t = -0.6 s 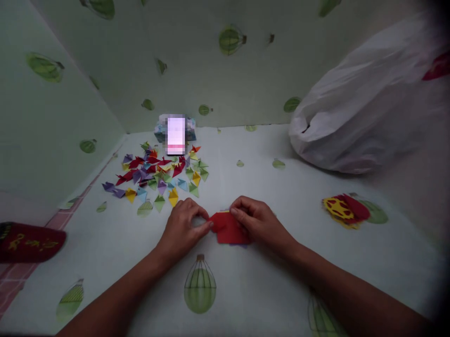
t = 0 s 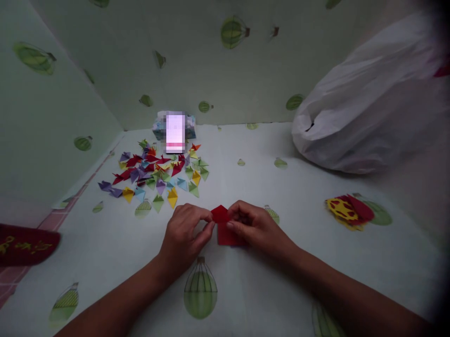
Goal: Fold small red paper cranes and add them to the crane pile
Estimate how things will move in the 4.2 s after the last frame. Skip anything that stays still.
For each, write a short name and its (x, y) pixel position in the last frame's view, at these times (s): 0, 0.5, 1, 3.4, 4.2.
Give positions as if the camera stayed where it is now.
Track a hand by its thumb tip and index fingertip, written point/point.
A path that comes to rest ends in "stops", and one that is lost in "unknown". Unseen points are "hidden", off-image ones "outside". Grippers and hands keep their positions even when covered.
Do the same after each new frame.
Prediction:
small folded red paper: (220, 214) (220, 217) (211, 216) (246, 181) (225, 221)
left hand: (210, 220)/(212, 223) (216, 225)/(210, 210) (209, 218)/(204, 220) (239, 184)/(238, 190) (222, 221)/(214, 211)
right hand: (227, 224)/(229, 223) (225, 224)/(230, 226) (241, 202)/(258, 217) (111, 329)/outside (230, 217)/(232, 227)

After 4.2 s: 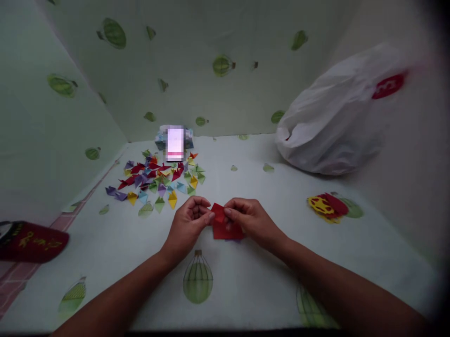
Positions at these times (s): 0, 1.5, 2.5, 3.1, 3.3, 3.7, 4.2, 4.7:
small folded red paper: (219, 213) (219, 222) (217, 221) (218, 220) (218, 219) (218, 222) stops
left hand: (216, 213)/(209, 206) (222, 221)/(217, 224) (216, 219)/(217, 222) (214, 214)/(216, 219) (215, 214)/(217, 219) (217, 216)/(218, 219) stops
right hand: (222, 210)/(224, 219) (221, 220)/(221, 220) (225, 220)/(214, 222) (225, 214)/(220, 214) (223, 214)/(224, 214) (223, 219)/(223, 219) (222, 220)/(219, 219) (224, 218)/(216, 220)

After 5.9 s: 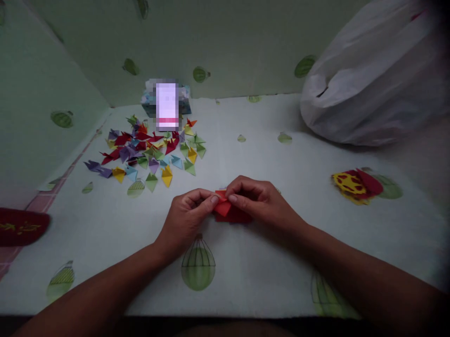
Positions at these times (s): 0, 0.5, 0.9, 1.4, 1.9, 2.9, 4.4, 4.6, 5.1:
left hand: (220, 197)/(223, 203) (222, 199)/(225, 202) (230, 206)/(226, 199) (225, 203)/(224, 202) stops
right hand: (227, 197)/(228, 202) (226, 205)/(229, 206) (227, 201)/(234, 205) (227, 202)/(231, 209) (224, 204)/(229, 207) (227, 205)/(230, 213) stops

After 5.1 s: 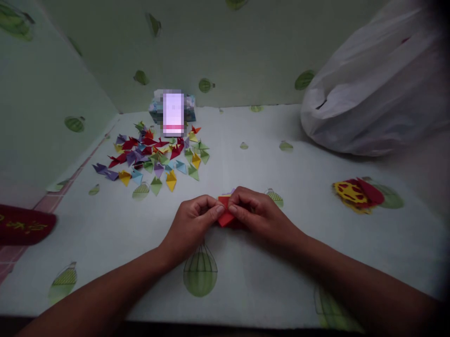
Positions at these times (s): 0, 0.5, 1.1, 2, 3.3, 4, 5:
small folded red paper: (225, 216) (224, 212) (223, 213) (225, 214) (225, 214) (226, 212) (230, 201)
left hand: (226, 206)/(224, 214) (223, 204)/(224, 209) (226, 205)/(224, 211) (228, 208)/(225, 213) (225, 205)/(228, 214) (227, 205)/(227, 209) (230, 212)/(227, 203)
right hand: (230, 205)/(236, 216) (227, 206)/(231, 211) (228, 209)/(232, 214) (231, 210)/(235, 217) (229, 209)/(236, 215) (231, 204)/(235, 210) (234, 197)/(241, 202)

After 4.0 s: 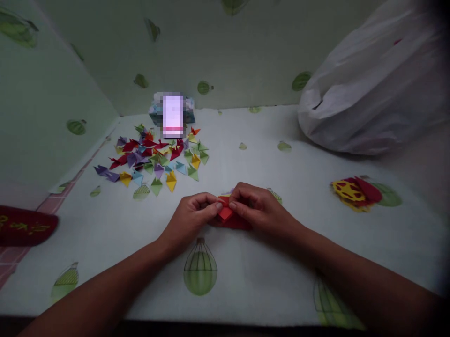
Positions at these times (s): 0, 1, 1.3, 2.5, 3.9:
small folded red paper: (225, 211) (229, 200) (228, 200) (229, 203) (222, 206)
left hand: (226, 204)/(226, 208) (229, 211)/(226, 202) (226, 205)/(226, 203) (224, 203)/(227, 205) (219, 205)/(213, 208)
right hand: (230, 203)/(234, 209) (232, 196)/(240, 201) (231, 198)/(240, 203) (230, 197)/(238, 203) (223, 207)/(232, 210)

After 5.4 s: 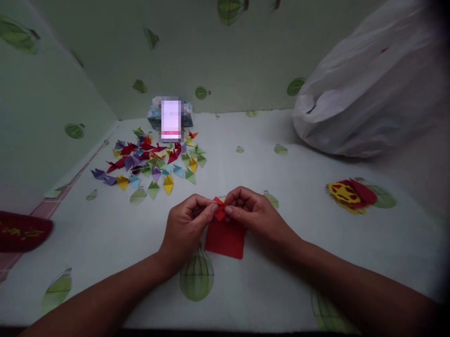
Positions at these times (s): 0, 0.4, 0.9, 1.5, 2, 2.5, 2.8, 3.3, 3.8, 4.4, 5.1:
left hand: (218, 206)/(217, 210) (219, 206)/(218, 211) (220, 207)/(219, 215) (224, 211)/(222, 205) (225, 212)/(220, 206) (223, 209)/(221, 210) (220, 206)/(220, 210) (222, 210)/(217, 202) (222, 209)/(219, 211) (220, 211)/(216, 215) (220, 214)/(213, 218)

